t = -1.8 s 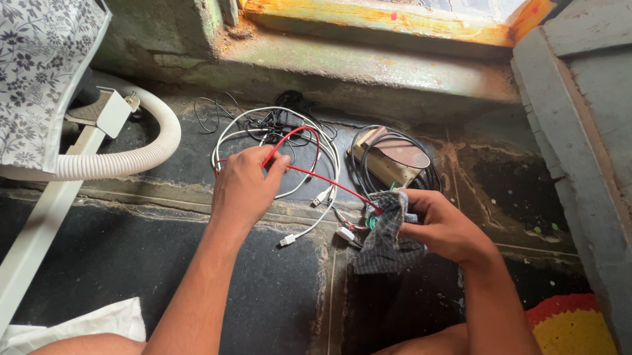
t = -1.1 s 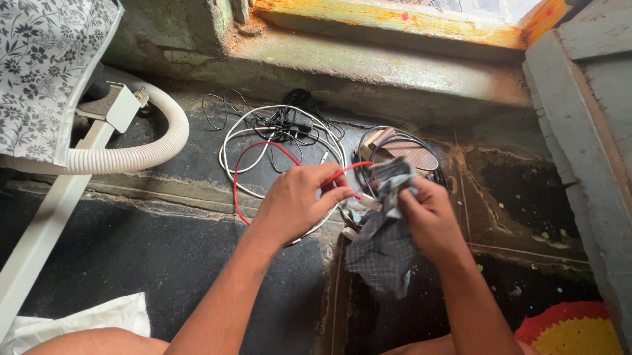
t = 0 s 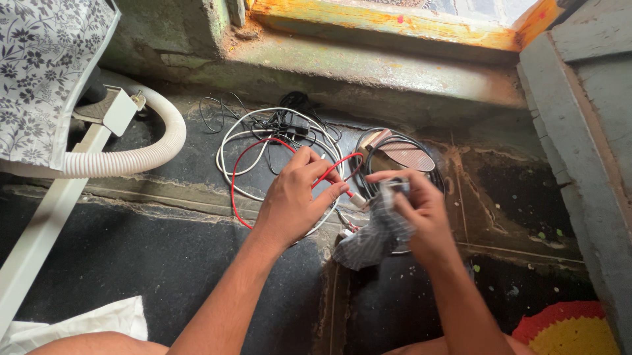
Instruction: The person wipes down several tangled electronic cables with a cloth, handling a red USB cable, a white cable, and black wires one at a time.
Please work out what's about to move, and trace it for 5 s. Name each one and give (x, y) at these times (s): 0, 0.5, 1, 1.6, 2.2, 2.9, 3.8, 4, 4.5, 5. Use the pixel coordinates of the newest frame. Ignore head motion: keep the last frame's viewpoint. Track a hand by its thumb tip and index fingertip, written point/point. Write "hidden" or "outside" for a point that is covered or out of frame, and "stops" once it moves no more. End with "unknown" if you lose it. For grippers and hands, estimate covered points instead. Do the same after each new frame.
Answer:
red USB cable: (286, 146) (298, 152) (267, 181) (323, 122) (269, 174) (264, 205) stops
blue-grey checkered cloth: (378, 229) (374, 237) (396, 240) (380, 238) (391, 233) (369, 232) (374, 224) (365, 230) stops
left hand: (345, 188)/(334, 183) (261, 129)/(271, 143) (233, 176)/(224, 184) (307, 175)/(311, 146) (351, 204)/(348, 206) (362, 195)/(371, 196) (367, 198)/(372, 197) (354, 189)/(364, 186) stops
right hand: (390, 190)/(384, 187) (384, 188)/(377, 184) (414, 180)/(409, 179) (367, 211)/(364, 197) (409, 186)/(409, 181) (370, 192)/(366, 182) (377, 184)/(362, 188) (363, 186)/(351, 182) (368, 186)/(354, 188) (360, 192)/(351, 184)

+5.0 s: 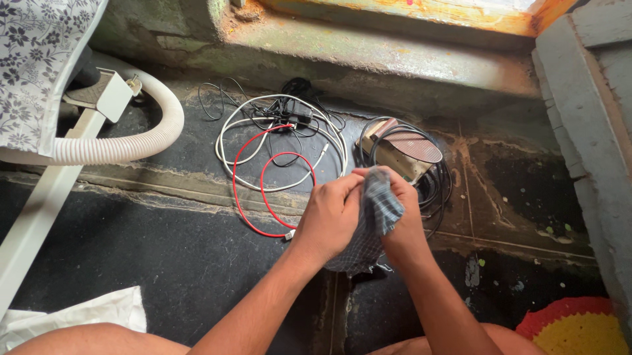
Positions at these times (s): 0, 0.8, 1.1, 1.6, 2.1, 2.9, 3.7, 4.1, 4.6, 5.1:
red USB cable: (264, 194) (267, 194) (266, 194) (263, 203) (264, 197) (266, 167) (264, 178) (261, 173) (260, 171) (258, 165)
blue-grey checkered cloth: (370, 222) (382, 213) (380, 216) (367, 231) (343, 230) (337, 202) (351, 239) (349, 227) (356, 213) (355, 213)
left hand: (361, 180)/(367, 178) (369, 191)/(374, 189) (370, 188)/(373, 189) (355, 193)/(362, 189) (334, 201)/(338, 198) (329, 182)/(332, 178) (345, 193)/(347, 192) (345, 183)/(341, 181) (349, 180)/(346, 176) (355, 178)/(350, 177)
right hand: (362, 182)/(354, 173) (370, 179)/(363, 178) (370, 180)/(363, 177) (363, 185)/(349, 184) (338, 196)/(329, 194) (334, 183)/(325, 178) (355, 190)/(342, 190) (353, 188)/(346, 187) (354, 183)/(346, 179) (354, 180)/(348, 178)

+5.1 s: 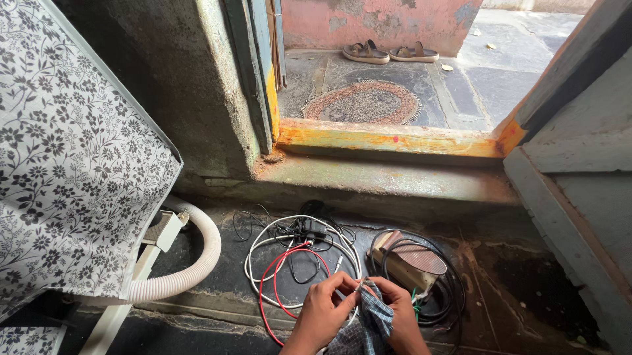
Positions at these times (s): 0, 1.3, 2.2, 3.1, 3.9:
red USB cable: (275, 286) (272, 287) (273, 284) (269, 280) (296, 325)
blue-grey checkered cloth: (367, 323) (362, 326) (367, 325) (359, 329) (373, 306)
left hand: (360, 293)/(357, 292) (352, 288)/(345, 284) (355, 289)/(356, 286) (350, 286)/(350, 280) (334, 244)/(331, 237)
right hand: (363, 289)/(357, 286) (358, 291)/(374, 275) (361, 293)/(358, 290) (360, 288)/(355, 291) (394, 283)/(381, 271)

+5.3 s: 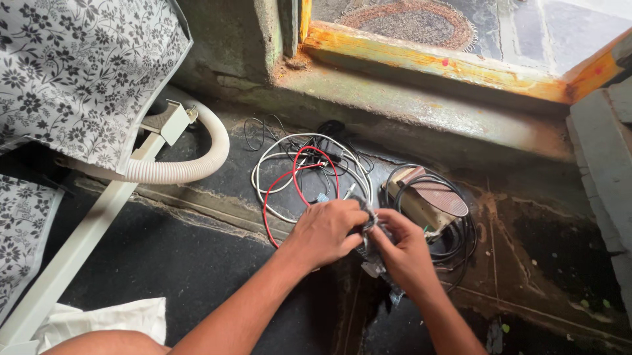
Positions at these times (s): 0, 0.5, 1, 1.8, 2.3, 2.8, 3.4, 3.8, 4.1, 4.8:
red USB cable: (296, 185) (251, 200) (251, 194) (228, 235) (232, 231) (228, 237) (227, 235) (227, 233) stops
blue-grey checkered cloth: (373, 251) (345, 254) (346, 224) (338, 248) (340, 251) (335, 253) (344, 245) (356, 236) (339, 253) (343, 255)
left hand: (359, 238)/(362, 220) (332, 243)/(326, 232) (332, 231)/(333, 216) (316, 238)/(319, 213) (318, 231)/(319, 226) (320, 228)/(310, 229) (316, 227)/(310, 225) (321, 228)/(313, 226) (322, 232)/(315, 228) (325, 237)/(317, 231)
right hand: (370, 228)/(366, 217) (337, 232)/(340, 231) (353, 226)/(352, 212) (330, 225)/(328, 227) (334, 224)/(340, 230) (337, 229)/(334, 229) (346, 221)/(345, 217) (371, 204)/(366, 197) (345, 236)/(336, 225) (342, 231)/(348, 230)

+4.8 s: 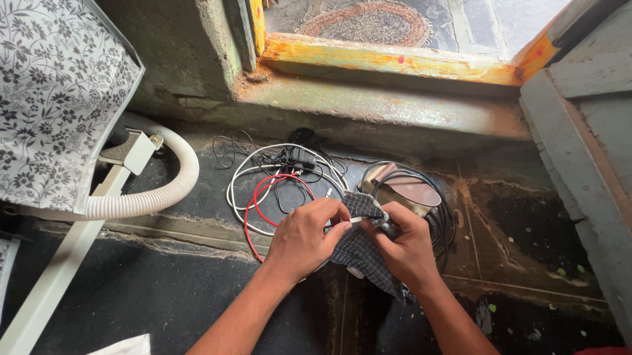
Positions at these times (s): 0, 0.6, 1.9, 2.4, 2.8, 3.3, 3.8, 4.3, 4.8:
red USB cable: (256, 205) (256, 204) (258, 207) (261, 199) (267, 189) (279, 146) (303, 135) (372, 193) (356, 166)
blue-grey checkered cloth: (363, 248) (365, 249) (368, 252) (368, 256) (369, 250) (421, 212) (417, 218) (362, 257) (375, 226)
left hand: (349, 225)/(342, 220) (349, 228)/(345, 218) (351, 232)/(348, 224) (351, 236)/(346, 229) (351, 223)/(344, 213) (267, 149)/(258, 147) (298, 164)/(289, 159) (359, 215)/(356, 210) (338, 195)/(337, 196)
right hand: (364, 225)/(370, 225) (368, 229)/(362, 220) (370, 227)/(364, 224) (363, 234)/(364, 228) (372, 229)/(370, 224) (491, 184)/(483, 177) (443, 198)/(439, 189) (369, 230)/(369, 218) (402, 207)/(400, 199)

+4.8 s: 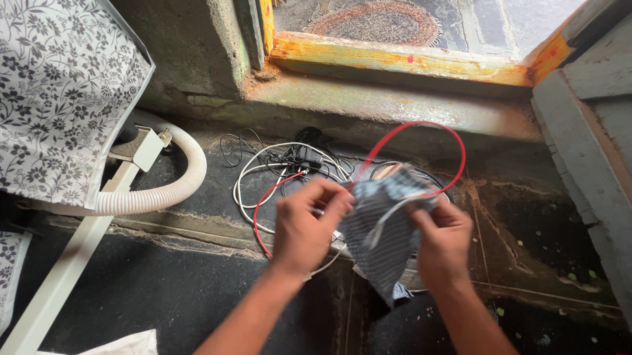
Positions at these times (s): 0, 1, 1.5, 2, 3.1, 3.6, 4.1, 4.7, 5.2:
red USB cable: (365, 166) (366, 160) (306, 169) (319, 201) (357, 164) (331, 185) (363, 218) (368, 218) (316, 216)
blue-grey checkered cloth: (383, 227) (379, 237) (420, 236) (403, 251) (372, 258) (346, 280) (385, 262) (383, 272) (375, 272)
left hand: (348, 194)/(346, 196) (351, 196)/(348, 200) (283, 157)/(274, 180) (344, 204)/(316, 204) (349, 209)/(347, 202) (345, 209)/(357, 206) (379, 244)/(346, 229) (371, 250)/(356, 209) (374, 224)/(368, 217)
right hand: (411, 208)/(409, 200) (398, 217)/(395, 204) (493, 201)/(473, 197) (410, 222)/(414, 235) (371, 236)/(368, 237) (348, 262)/(348, 246) (401, 217)/(376, 204) (365, 232)/(362, 208) (354, 253)/(353, 225)

